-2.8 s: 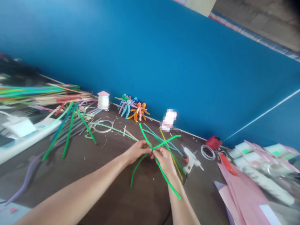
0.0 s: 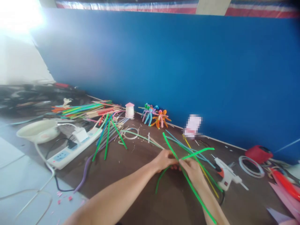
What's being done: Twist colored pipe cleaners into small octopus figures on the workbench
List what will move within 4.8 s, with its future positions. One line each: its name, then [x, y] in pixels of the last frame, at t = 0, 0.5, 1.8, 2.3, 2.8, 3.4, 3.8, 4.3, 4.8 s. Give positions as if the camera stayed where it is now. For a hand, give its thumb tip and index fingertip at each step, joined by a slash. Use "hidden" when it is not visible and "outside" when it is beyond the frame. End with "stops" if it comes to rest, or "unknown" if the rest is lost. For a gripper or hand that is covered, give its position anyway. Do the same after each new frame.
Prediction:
right hand: [179, 159]/[180, 167] [179, 160]/[179, 168] [179, 159]/[179, 167] [179, 159]/[179, 167] [179, 160]/[179, 167] [178, 162]/[177, 162] [177, 163]/[177, 163] [177, 166]/[180, 164] [180, 162]/[184, 167]

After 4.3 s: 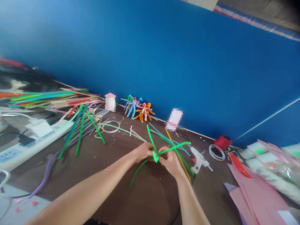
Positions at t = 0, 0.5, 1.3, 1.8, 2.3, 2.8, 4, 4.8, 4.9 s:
green pipe cleaner figure: [156, 155] [161, 152] [159, 149] [160, 151] [159, 148] [156, 144] [157, 149] stops
left hand: [159, 156]/[157, 156] [158, 153]/[158, 155] [160, 151]/[159, 151] [158, 151]/[159, 152] [158, 149]/[160, 149] [156, 145]/[156, 148] [158, 150]/[158, 151] [159, 151]/[157, 154] [158, 151]/[158, 154]
right hand: [157, 156]/[159, 154] [160, 152]/[163, 156] [162, 150]/[158, 150] [163, 153]/[159, 152] [162, 151]/[159, 154] stops

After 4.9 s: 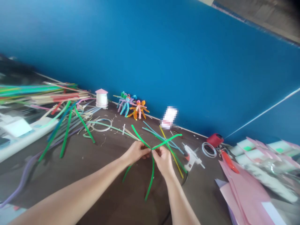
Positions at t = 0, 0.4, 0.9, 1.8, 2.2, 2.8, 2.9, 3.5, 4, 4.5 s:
green pipe cleaner figure: [152, 149] [152, 150] [152, 149] [153, 147] [152, 147] [154, 147] [152, 146] [166, 143] [159, 148] [155, 147]
left hand: [152, 150]/[151, 153] [150, 151]/[152, 150] [151, 150]/[153, 147] [151, 147]/[153, 145] [150, 147]/[153, 145] [150, 149]/[154, 144] [150, 148]/[153, 144] [133, 137]/[156, 136] [155, 160]/[161, 151] [147, 147]/[155, 144]
right hand: [153, 151]/[152, 152] [153, 152]/[152, 154] [155, 151]/[153, 153] [156, 149]/[153, 149] [155, 149]/[152, 148] [156, 148]/[154, 147] [155, 149]/[153, 148] [170, 144]/[168, 142] [162, 151]/[158, 146] [172, 149]/[167, 149]

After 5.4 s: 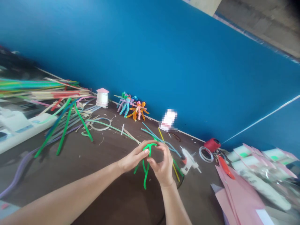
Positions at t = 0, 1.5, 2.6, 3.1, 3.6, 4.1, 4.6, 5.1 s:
green pipe cleaner figure: [150, 150] [140, 149] [145, 148] [148, 146] [148, 144] [151, 147] [152, 150] [152, 151]
left hand: [150, 151]/[157, 143] [149, 148]/[146, 148] [152, 148]/[152, 152] [152, 148]/[153, 144] [149, 145]/[151, 147] [152, 150]/[152, 154] [154, 154]/[154, 157] [155, 153]/[151, 158]
right hand: [148, 158]/[157, 149] [137, 161]/[143, 151] [140, 156]/[139, 167] [143, 154]/[142, 164] [142, 155]/[140, 161] [158, 151]/[160, 141] [158, 151]/[156, 142] [157, 151]/[154, 144]

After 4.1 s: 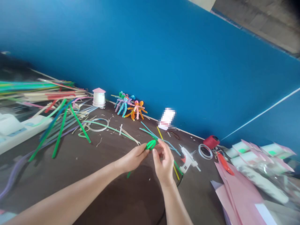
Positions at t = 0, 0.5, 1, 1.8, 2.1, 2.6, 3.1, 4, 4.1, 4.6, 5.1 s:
left hand: [150, 150]/[151, 153] [152, 153]/[153, 156] [153, 152]/[150, 157] [152, 151]/[148, 158] stops
right hand: [156, 150]/[158, 141] [157, 150]/[154, 141] [156, 150]/[152, 144] [156, 151]/[152, 143] [154, 151]/[151, 143] [156, 151]/[152, 145] [155, 151]/[152, 145] [156, 150]/[154, 142] [155, 151]/[153, 142] [153, 152]/[149, 145] [154, 152]/[152, 142]

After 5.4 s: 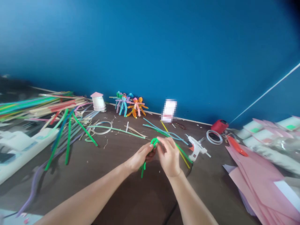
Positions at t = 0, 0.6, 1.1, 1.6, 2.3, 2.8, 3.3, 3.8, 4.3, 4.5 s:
green pipe cleaner figure: [153, 144] [155, 145] [152, 142] [152, 143] [145, 140] [150, 143] [154, 142] [154, 145] stops
left hand: [155, 144]/[154, 151] [155, 143]/[154, 152] [153, 143]/[154, 146] [151, 147]/[155, 149] [146, 139]/[146, 144] [151, 141]/[154, 144] [153, 142]/[156, 144] [154, 146]/[153, 149] [154, 144]/[153, 147] [153, 145]/[156, 149]
right hand: [160, 144]/[157, 138] [161, 143]/[158, 141] [156, 144]/[155, 145] [155, 146]/[153, 145] [150, 148]/[151, 145] [148, 148]/[147, 154] [152, 146]/[150, 154] [153, 149]/[150, 155] [157, 144]/[156, 146] [157, 147]/[157, 149]

